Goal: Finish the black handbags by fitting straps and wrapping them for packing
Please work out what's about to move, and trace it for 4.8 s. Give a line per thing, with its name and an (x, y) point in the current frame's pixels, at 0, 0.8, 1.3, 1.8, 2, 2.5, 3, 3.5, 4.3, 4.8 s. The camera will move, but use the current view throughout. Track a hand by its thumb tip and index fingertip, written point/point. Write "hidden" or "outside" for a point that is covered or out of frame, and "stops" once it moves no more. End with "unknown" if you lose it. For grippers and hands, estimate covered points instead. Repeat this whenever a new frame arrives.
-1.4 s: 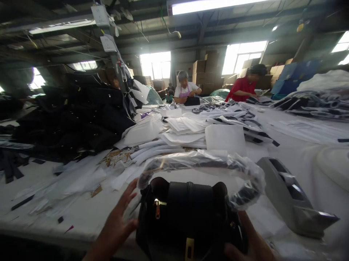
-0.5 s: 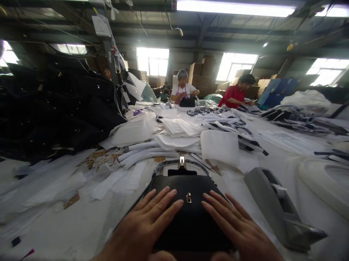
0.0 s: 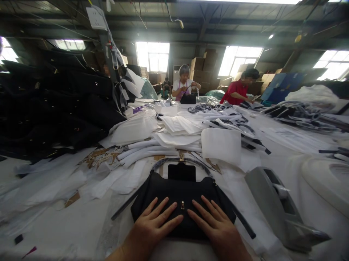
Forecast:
black handbag: (183, 205) hidden hidden (164, 198) (151, 200) (181, 201) (182, 206) (184, 201) stops
thin white wrapping sheet: (221, 146) (221, 146) (218, 143) (190, 171) (189, 195) (182, 201) stops

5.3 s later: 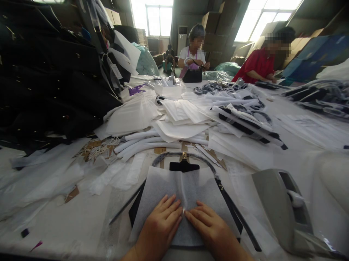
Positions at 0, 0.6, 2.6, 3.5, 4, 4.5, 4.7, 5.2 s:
black handbag: (184, 204) (184, 205) (183, 177) (184, 180) (184, 196) (183, 204) stops
thin white wrapping sheet: (183, 203) (184, 204) (182, 184) (180, 189) (184, 202) (185, 210) stops
left hand: (178, 216)/(185, 210) (180, 218)/(185, 212) (172, 176)/(172, 177) (179, 197)/(185, 189) (180, 219)/(190, 192) (181, 229)/(192, 198) stops

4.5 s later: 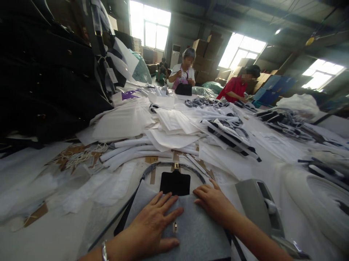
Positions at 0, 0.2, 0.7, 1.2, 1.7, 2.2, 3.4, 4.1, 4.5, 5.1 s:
black handbag: (176, 217) (176, 218) (176, 219) (176, 221) (176, 223) (176, 223) (174, 226) stops
thin white wrapping sheet: (177, 225) (178, 225) (177, 224) (177, 225) (177, 228) (176, 228) (175, 231) (174, 238) (174, 236) (174, 234)
left hand: (173, 247)/(185, 210) (173, 249)/(185, 212) (173, 249)/(185, 213) (173, 249)/(184, 214) (174, 248)/(184, 213) (172, 238)/(175, 208) (167, 243)/(175, 208) (164, 240)/(168, 228) (169, 253)/(180, 247) (169, 254)/(180, 244)
right hand: (196, 200)/(193, 197) (197, 201)/(195, 196) (199, 209)/(198, 198) (195, 199)/(198, 199) (183, 227)/(183, 199) (187, 224)/(187, 198) (183, 205)/(174, 196) (178, 235)/(171, 222) (180, 236)/(172, 224) (175, 233)/(176, 236)

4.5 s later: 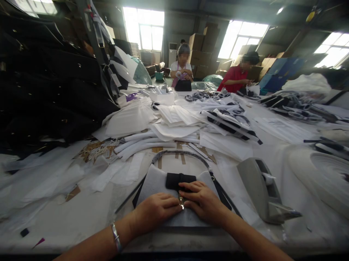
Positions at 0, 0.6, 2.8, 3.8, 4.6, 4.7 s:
thin white wrapping sheet: (180, 202) (180, 201) hidden (170, 197) (161, 179) (158, 180)
rectangular white foam pad: hidden hidden outside (235, 236) (178, 199) (182, 198)
right hand: (185, 202)/(178, 194) (181, 201)/(182, 204) outside (234, 246)/(218, 213) (166, 208)/(158, 188) (167, 214)/(163, 190)

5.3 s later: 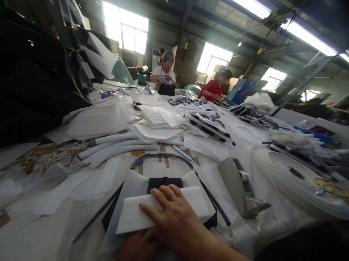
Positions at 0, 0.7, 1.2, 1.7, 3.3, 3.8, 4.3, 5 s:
black handbag: (165, 199) (165, 203) (168, 204) (168, 206) hidden hidden (167, 202) (170, 211)
thin white wrapping sheet: (139, 188) (137, 190) (137, 189) (137, 189) (137, 189) (137, 189) (137, 189) (157, 199)
rectangular white foam pad: (164, 210) (166, 212) (167, 211) (168, 213) hidden hidden (168, 212) (177, 213)
white foam tube: hidden hidden hidden hidden (147, 140) (142, 140) (172, 121) (184, 248)
left hand: (157, 237)/(167, 236) (159, 242)/(165, 236) (165, 242)/(173, 221) (164, 232)/(178, 216) unknown
right hand: (144, 228)/(141, 204) (153, 230)/(147, 211) (155, 226)/(148, 212) (202, 235)/(195, 227) (184, 147)/(180, 146) (171, 142)/(171, 138) (200, 147)/(189, 140) (212, 257)/(196, 243)

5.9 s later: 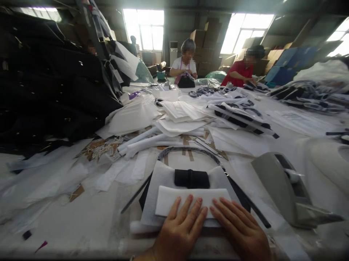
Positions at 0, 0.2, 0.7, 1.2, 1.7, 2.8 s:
black handbag: (191, 194) (191, 190) (195, 196) (198, 196) (193, 197) (197, 196)
thin white wrapping sheet: (169, 183) (167, 179) (166, 179) (166, 179) (164, 177) (160, 175)
rectangular white foam pad: (193, 203) (192, 200) (194, 202) (197, 203) (191, 200) (188, 193)
white foam tube: (158, 228) (158, 228) (158, 228) (158, 228) (156, 223) (185, 198)
left hand: (198, 222)/(207, 209) (199, 219)/(209, 208) (213, 221)/(213, 205) (210, 219)/(219, 209) (208, 222)/(216, 205) (200, 211)/(208, 192)

